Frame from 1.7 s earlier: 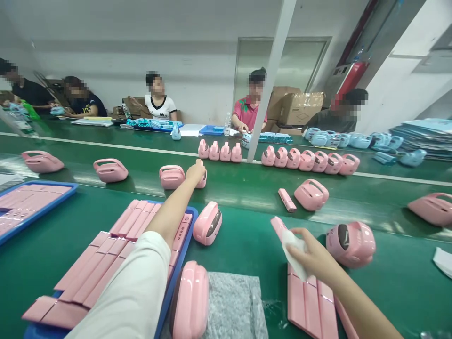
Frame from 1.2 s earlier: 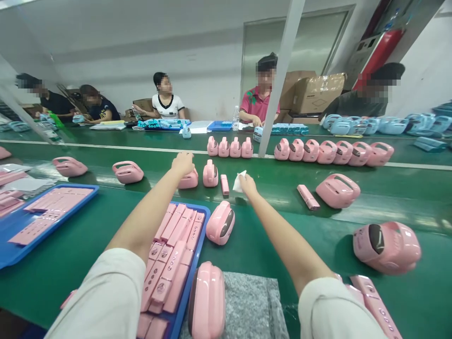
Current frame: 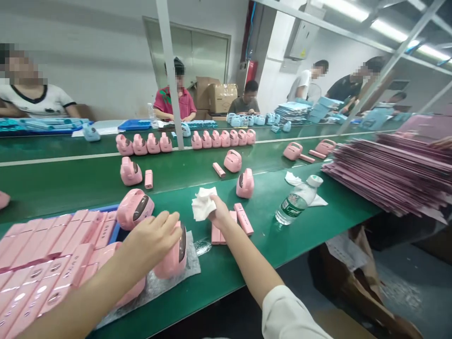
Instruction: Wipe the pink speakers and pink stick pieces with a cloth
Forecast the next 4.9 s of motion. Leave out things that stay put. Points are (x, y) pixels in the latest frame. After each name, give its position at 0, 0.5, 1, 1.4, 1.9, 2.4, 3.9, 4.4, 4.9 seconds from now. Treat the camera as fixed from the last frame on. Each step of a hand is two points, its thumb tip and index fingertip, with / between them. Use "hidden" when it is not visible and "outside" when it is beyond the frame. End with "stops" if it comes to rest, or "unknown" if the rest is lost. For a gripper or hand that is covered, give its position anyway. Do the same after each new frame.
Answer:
pink speaker with handle: (172, 250) (176, 270) (170, 267) (163, 270) (173, 291) (171, 298) (189, 313) (184, 265) (188, 259)
white wiping cloth: (203, 203) (194, 227) (184, 243) (181, 260) (222, 255) (217, 269) (192, 258) (184, 250) (210, 246)
left hand: (162, 227)/(170, 235) (169, 287)/(177, 252) (174, 284)/(162, 247) (166, 280)/(157, 249) (137, 290)/(163, 262) (134, 304)/(163, 272) (164, 268)/(166, 286) (163, 250)/(173, 244) (176, 254)/(186, 244)
right hand: (206, 191)/(199, 196) (193, 222)/(187, 226) (183, 273)/(176, 249) (178, 296)/(169, 268) (234, 253)/(222, 238) (227, 280)/(212, 260) (201, 265)/(188, 263) (191, 278)/(181, 250) (205, 276)/(202, 251)

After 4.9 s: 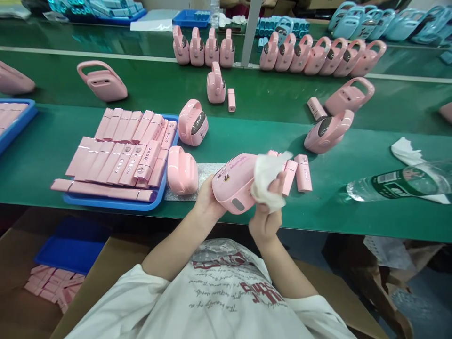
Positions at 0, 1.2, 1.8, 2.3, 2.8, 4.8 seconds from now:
pink speaker with handle: (237, 183) (241, 205) (143, 78) (156, 88) (157, 89) (160, 47)
pink speaker with handle: (104, 82) (104, 82) (104, 82) (104, 82) (104, 82) (224, 187)
pink stick piece: (289, 177) (289, 177) (289, 177) (289, 177) (261, 114) (190, 67)
white wiping cloth: (269, 180) (276, 179) (281, 208) (273, 177) (264, 145) outside
left hand: (229, 174)/(240, 168) (228, 185)/(230, 178) (123, 32)/(120, 29) (142, 69)/(134, 68) (143, 74)/(135, 72) (224, 185)/(242, 191)
right hand: (259, 202)/(255, 181) (285, 184)/(272, 184) (276, 191)/(277, 183) unknown

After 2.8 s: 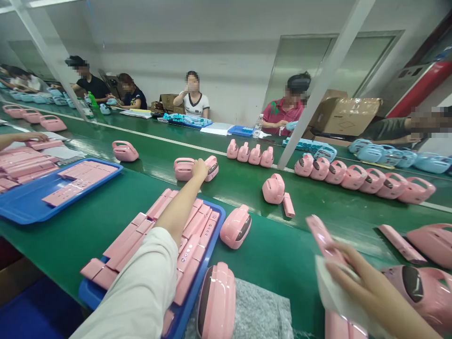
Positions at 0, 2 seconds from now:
pink speaker with handle: (210, 169) (254, 192)
pink speaker with handle: (184, 169) outside
pink stick piece: (326, 243) (271, 205)
left hand: (209, 165)/(203, 162) outside

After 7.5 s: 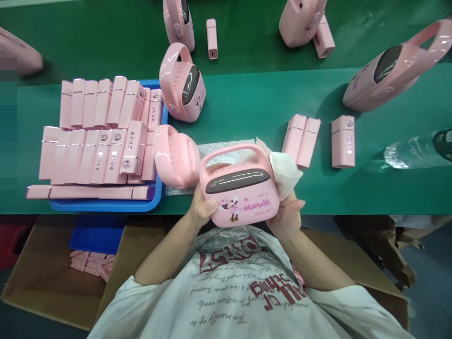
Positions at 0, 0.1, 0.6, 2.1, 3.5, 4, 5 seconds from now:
pink speaker with handle: (239, 188) (240, 190) (250, 230) (246, 170) (259, 180) (175, 71) (110, 34)
pink stick piece: (308, 142) (308, 142) (308, 142) (308, 142) (308, 142) (308, 142) (280, 58)
white wiping cloth: (285, 173) (277, 174) (267, 187) (269, 198) hidden (296, 160) (294, 84)
left hand: (217, 203)/(228, 166) (216, 199)/(230, 171) (238, 239)/(256, 186) (231, 168)/(265, 168) (283, 193)/(281, 154) unknown
right hand: (301, 202)/(261, 167) (306, 201)/(264, 166) (299, 228)/(251, 201) (225, 231)/(238, 219) unknown

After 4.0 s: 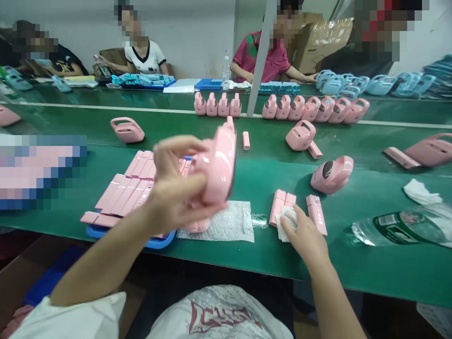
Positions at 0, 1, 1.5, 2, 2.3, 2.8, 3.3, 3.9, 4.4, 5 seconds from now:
pink speaker with handle: (215, 169) (175, 129) (185, 127) stops
pink speaker with handle: (128, 130) (128, 130) (132, 131) (139, 131) (175, 136) (246, 228) (236, 221) (243, 223) (253, 239) (240, 242)
pink stick piece: (290, 202) (269, 161) (204, 137) stops
white wiping cloth: (285, 223) (275, 174) (207, 140) (235, 142) (266, 168) (261, 190) (244, 239) (267, 213) (267, 220) (246, 217)
left hand: (221, 201)/(199, 197) (174, 126)/(170, 125) (144, 124)/(138, 118) (135, 123)/(139, 121) (171, 123)/(182, 126) (239, 233)/(258, 237) (229, 238)/(235, 210) (233, 233)/(241, 217) (228, 226)/(244, 219) (246, 254)/(238, 233)
right hand: (286, 216)/(293, 206) (266, 170)/(270, 173) (202, 137)/(205, 139) (233, 139)/(232, 134) (269, 161)/(263, 156) (266, 187)/(259, 183) (241, 254)/(244, 224) (284, 213)/(264, 200) (282, 234)/(263, 209) (248, 223)/(240, 220)

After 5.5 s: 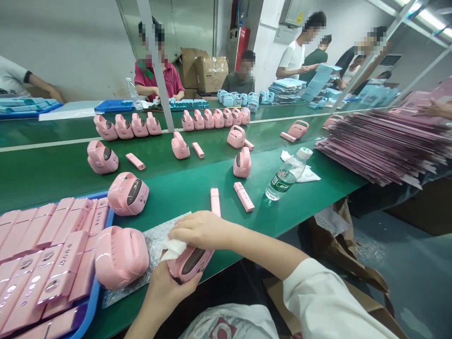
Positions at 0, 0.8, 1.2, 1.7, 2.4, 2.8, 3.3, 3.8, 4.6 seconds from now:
pink speaker with handle: (191, 257) (198, 244) (198, 241) (191, 254) (187, 259) (194, 236) (191, 236) (193, 248) (193, 244)
white wiping cloth: (174, 248) (205, 238) (226, 228) (237, 240) (215, 236) (174, 257) (234, 216) (223, 228) hidden
left hand: (197, 265)/(187, 248) (206, 262)/(185, 232) (203, 264)/(186, 232) (180, 282)/(182, 236) (160, 258)/(176, 233) (170, 226)/(179, 229) (160, 227)/(174, 220) (164, 230)/(174, 235) (163, 226)/(183, 220)
right hand: (183, 232)/(173, 233) (201, 263)/(187, 243) (229, 237)/(213, 221) (236, 259)/(218, 245) (214, 238)/(202, 228) (178, 285)/(160, 274) (244, 219)/(237, 205) (227, 232)/(209, 215) (211, 223)/(198, 223)

